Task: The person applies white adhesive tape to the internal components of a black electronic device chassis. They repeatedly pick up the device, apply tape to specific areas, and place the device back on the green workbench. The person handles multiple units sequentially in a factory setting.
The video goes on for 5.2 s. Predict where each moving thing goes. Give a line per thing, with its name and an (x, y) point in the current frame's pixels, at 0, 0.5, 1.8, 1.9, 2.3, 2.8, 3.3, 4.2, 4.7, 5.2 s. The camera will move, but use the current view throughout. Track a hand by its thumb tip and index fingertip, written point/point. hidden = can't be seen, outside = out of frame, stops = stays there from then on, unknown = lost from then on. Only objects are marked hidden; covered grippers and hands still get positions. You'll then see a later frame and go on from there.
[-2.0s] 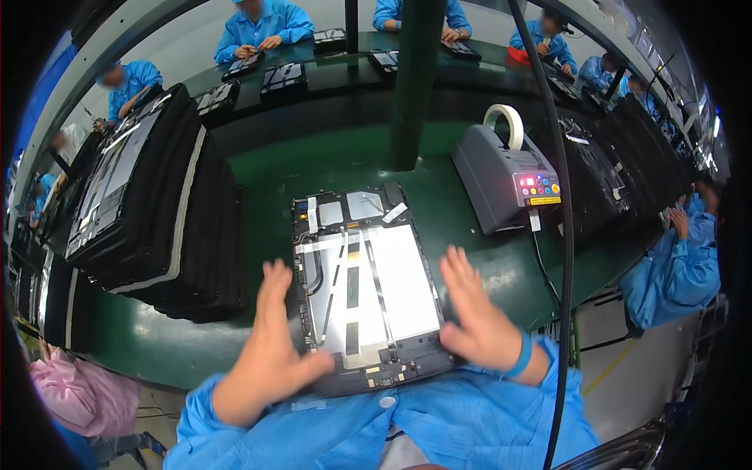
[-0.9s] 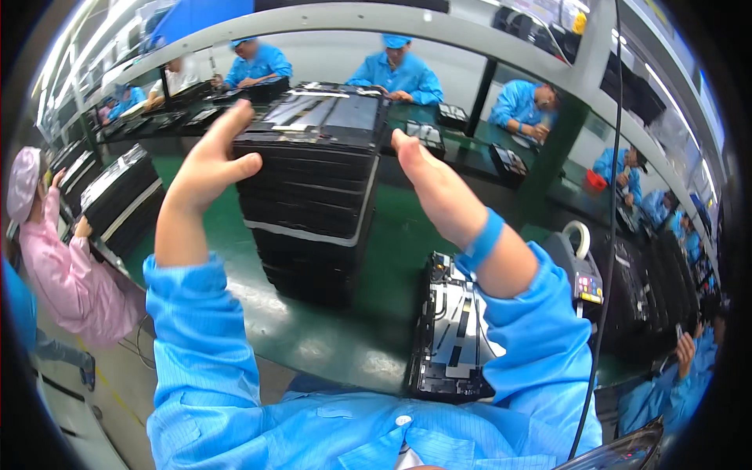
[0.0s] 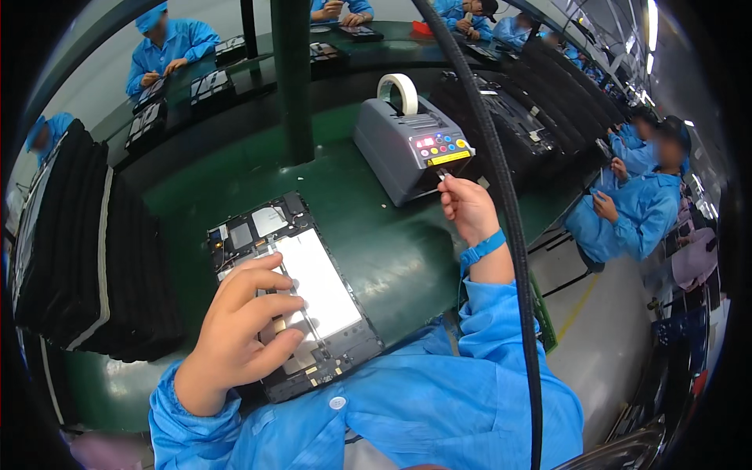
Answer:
white tape strip: (443, 176) hidden (217, 221) (219, 221) (217, 228) (233, 258) (234, 238) (229, 239) stops
white tape strip: (448, 175) hidden (221, 203) (223, 203) (217, 203) (225, 216) (241, 221) (232, 226) hidden hidden
left hand: (295, 337)/(296, 305) (311, 348)/(306, 330) (227, 286)/(223, 268) (226, 286)/(222, 267) (228, 282)/(230, 261) (230, 282)/(232, 261) (232, 281)/(233, 261) (228, 281)/(233, 259) (238, 304)/(222, 275) (301, 307)/(294, 287)
right hand: (449, 174)/(440, 187) (319, 347)/(325, 341) (241, 242)/(223, 220) (242, 242)/(226, 220) (231, 232)/(223, 221) (233, 248)/(230, 232) (238, 235)/(250, 233) (264, 246)/(235, 241) (266, 298)/(246, 279) (327, 290)/(323, 280)

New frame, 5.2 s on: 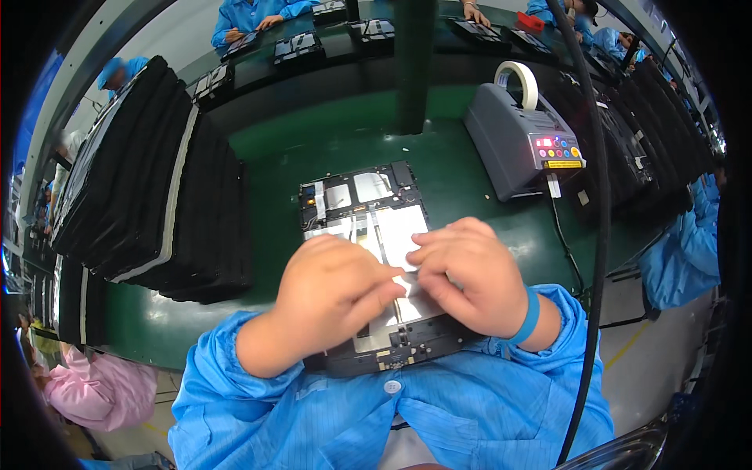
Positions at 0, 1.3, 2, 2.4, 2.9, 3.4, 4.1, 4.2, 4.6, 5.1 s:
black device chassis with silver panel: (376, 266) (376, 266) (376, 266) (376, 266) (376, 266) (316, 264) (96, 127) (97, 136) (131, 96) (98, 135)
tall stack of black chassis: (153, 188) (153, 188) (153, 188) (153, 188) (153, 188) (153, 188) (153, 188) (153, 188) (186, 182) (147, 219)
white tape strip: (320, 200) (320, 200) (320, 200) (320, 200) (320, 200) (218, 145) hidden hidden hidden hidden
white tape strip: hidden (399, 143) (399, 195) (402, 196) (399, 195) (327, 141) hidden hidden hidden hidden
left hand: (393, 287)/(392, 264) (384, 218)/(393, 192) (383, 212)/(389, 194) (394, 203)/(385, 196) (364, 290)/(329, 212) (345, 391)/(267, 272) (62, 227)/(48, 159) (63, 234)/(47, 191) (148, 272)/(171, 246) (135, 301)/(153, 277)
right hand: (425, 274)/(425, 264) (404, 189)/(399, 159) (403, 189)/(414, 189) (404, 190)/(421, 191) (451, 260)/(452, 225) (482, 316)/(451, 206) (96, 102)/(138, 85) (132, 121)/(156, 120) (237, 202)/(249, 219) (210, 257)/(219, 257)

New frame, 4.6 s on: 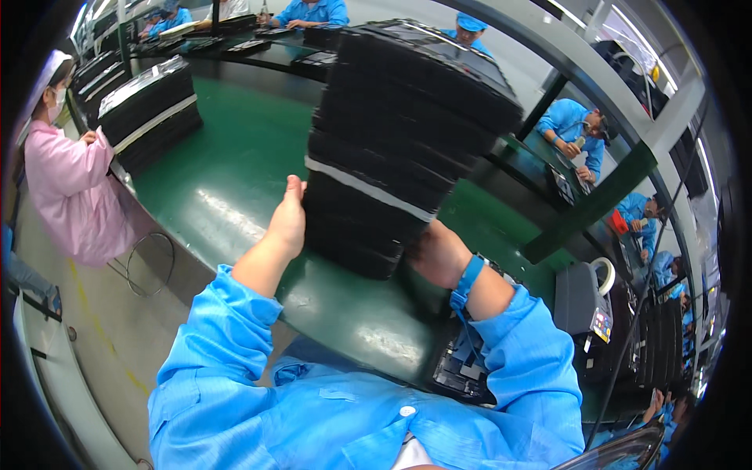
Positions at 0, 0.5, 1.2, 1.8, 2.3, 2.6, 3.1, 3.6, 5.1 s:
black device chassis with silver panel: (432, 56) (387, 42) (279, 34) (268, 26) (208, 25) (186, 26) (183, 26) hidden hidden
black device chassis with silver panel: (468, 352) (468, 352) (468, 352) (468, 352) (468, 352) (468, 352) (468, 352) (481, 333) (485, 330)
tall stack of black chassis: (394, 153) (343, 140) (269, 139) (260, 126) (209, 107) (189, 101) (205, 111) stops
white tape strip: hidden hidden hidden hidden hidden hidden hidden (587, 343) (514, 342)
white tape strip: hidden hidden hidden hidden hidden hidden hidden (589, 345) (519, 343)
left hand: (292, 174)/(327, 177) (245, 178)/(276, 179) (361, 275)/(365, 259) (317, 220)/(321, 196) unknown
right hand: (425, 208)/(399, 222) (375, 224)/(358, 226) (403, 280)/(387, 264) (457, 323)/(454, 301) (460, 324)/(457, 305) (464, 330)/(459, 310) (496, 336)/(500, 310) (483, 367)/(507, 338) (508, 354)/(506, 348)

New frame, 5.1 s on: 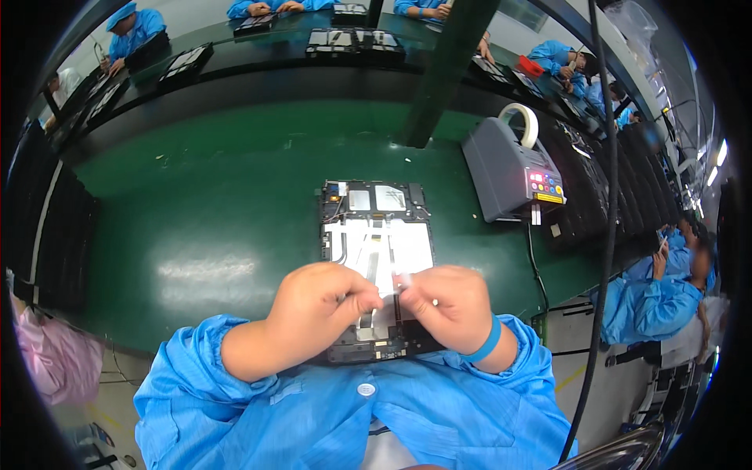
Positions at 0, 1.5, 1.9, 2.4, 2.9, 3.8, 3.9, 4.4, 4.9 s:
white tape strip: (398, 282) (337, 179) (344, 220) (344, 213) (352, 198) (346, 194) stops
white tape strip: (407, 280) (346, 166) (332, 199) (348, 183) (352, 182) (359, 200) (356, 206) (400, 270) (456, 196)
left hand: (378, 302)/(372, 297) (324, 246)/(337, 218) (327, 242)/(339, 219) (328, 242)/(339, 219) (324, 241)/(339, 217) (325, 239)/(339, 212) (325, 239)/(336, 210) (384, 295)/(377, 289) (402, 249)/(410, 215)
right hand: (403, 296)/(401, 286) (355, 208)/(352, 188) (347, 214)/(346, 206) (350, 203)/(352, 200) (353, 195)/(364, 196) (380, 239)/(355, 208) (377, 247)/(355, 208) (392, 294)/(390, 279) (455, 210)/(449, 208)

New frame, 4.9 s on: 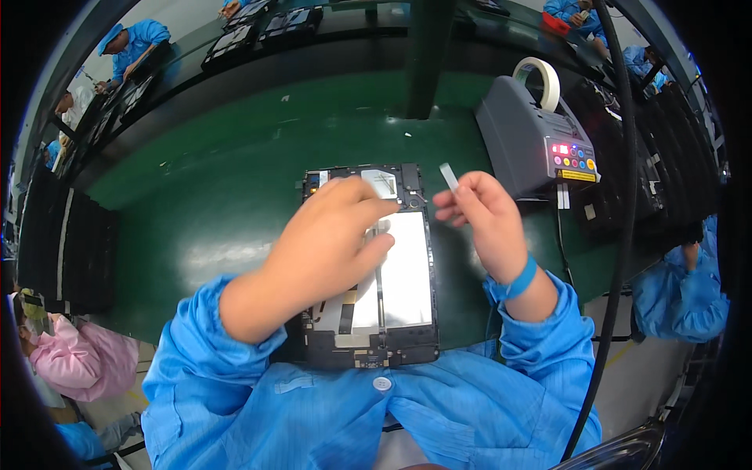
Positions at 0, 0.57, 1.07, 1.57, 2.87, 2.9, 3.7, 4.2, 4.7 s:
black device chassis with silver panel: (368, 266) (368, 266) (368, 266) (368, 266) (220, 233) (217, 234) (206, 223) stops
white tape strip: (323, 179) hidden hidden hidden (179, 175) stops
white tape strip: (450, 179) (431, 137) (419, 195) (412, 204) (241, 169) (236, 172) (220, 165) stops
white tape strip: hidden hidden hidden hidden (566, 208) (566, 208) (447, 263) (349, 288) (331, 274)
white tape strip: hidden hidden hidden hidden (574, 210) (574, 210) (456, 257) (352, 283) (346, 253)
left hand: (385, 247)/(393, 206) (382, 236)/(397, 202) (382, 226)/(396, 198) (388, 206)/(391, 194) (184, 245)/(172, 203) (180, 245)/(170, 205) (355, 332)/(358, 296) (362, 286)/(361, 278) (352, 282)/(354, 278)
right hand: (454, 193)/(449, 190) (422, 181)/(428, 151) (423, 190)/(425, 186) (413, 194)/(421, 191) (330, 300)/(338, 230) (352, 297)/(356, 230) (467, 265)/(464, 278) (382, 292)/(388, 302) (377, 270)/(373, 258)

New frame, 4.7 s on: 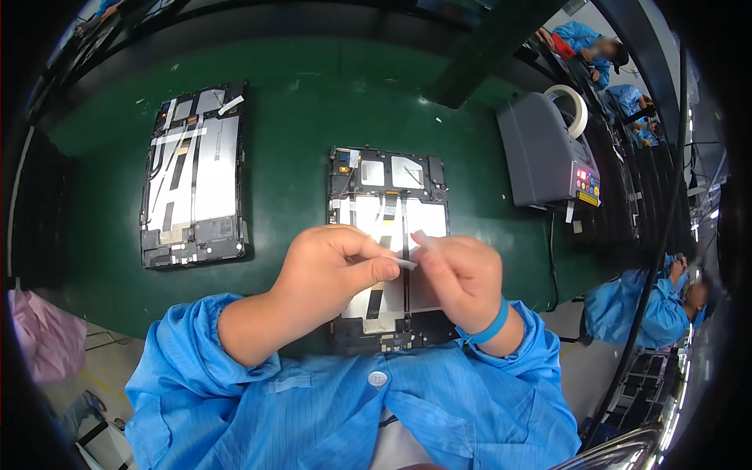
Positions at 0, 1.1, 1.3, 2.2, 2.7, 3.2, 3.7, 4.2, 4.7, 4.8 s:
white tape strip: (403, 262) (315, 148) (334, 141) (358, 153) (355, 157) (363, 179) (358, 169) (360, 168) (356, 166) (353, 165)
white tape strip: (421, 240) (315, 140) (332, 122) (356, 111) (368, 101) (382, 101) (375, 109) (376, 109) (354, 179) (349, 191)
left hand: (393, 268)/(389, 263) (325, 218)/(330, 206) (323, 217)/(330, 201) (322, 214)/(342, 188) (323, 214)/(336, 189) (326, 215)/(343, 190) stops
right hand: (422, 258)/(416, 244) (353, 180)/(325, 150) (358, 178)/(337, 142) (367, 168)/(348, 132) (355, 175)/(353, 124) (371, 168)/(374, 137) (365, 170)/(376, 139) (368, 165)/(378, 137) (384, 211)/(361, 179) (378, 230)/(359, 187)

